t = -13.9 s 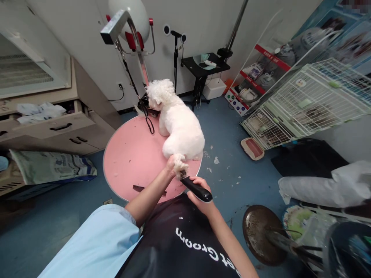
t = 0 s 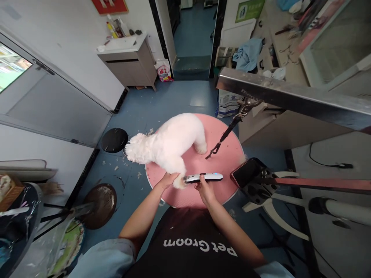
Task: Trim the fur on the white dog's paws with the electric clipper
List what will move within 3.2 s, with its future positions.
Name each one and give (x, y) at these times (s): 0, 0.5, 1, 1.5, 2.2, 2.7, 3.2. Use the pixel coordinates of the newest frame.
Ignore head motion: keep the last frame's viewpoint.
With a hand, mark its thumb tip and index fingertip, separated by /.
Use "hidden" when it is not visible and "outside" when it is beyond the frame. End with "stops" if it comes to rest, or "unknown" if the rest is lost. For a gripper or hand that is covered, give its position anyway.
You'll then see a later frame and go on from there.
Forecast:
black and white electric clipper: (204, 178) (206, 172) (209, 176) (205, 170) (203, 175) (204, 173) (211, 169)
right hand: (200, 174)/(199, 177) (201, 168)/(201, 170) (202, 170)/(201, 171) (199, 172)/(199, 168) (201, 173)/(197, 173) (195, 170)/(196, 174) (205, 171)/(205, 167)

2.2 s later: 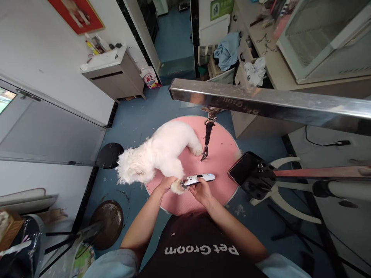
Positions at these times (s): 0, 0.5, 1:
black and white electric clipper: (199, 179) (199, 177) (206, 172)
right hand: (196, 177)/(193, 177) (190, 176)/(192, 179) (199, 176)/(200, 171)

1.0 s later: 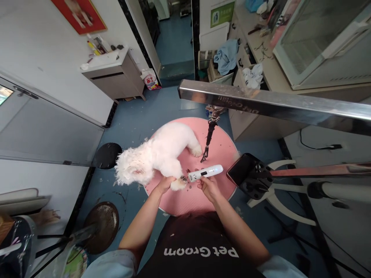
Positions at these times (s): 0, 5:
right hand: (199, 175)/(200, 171) (189, 174)/(193, 172)

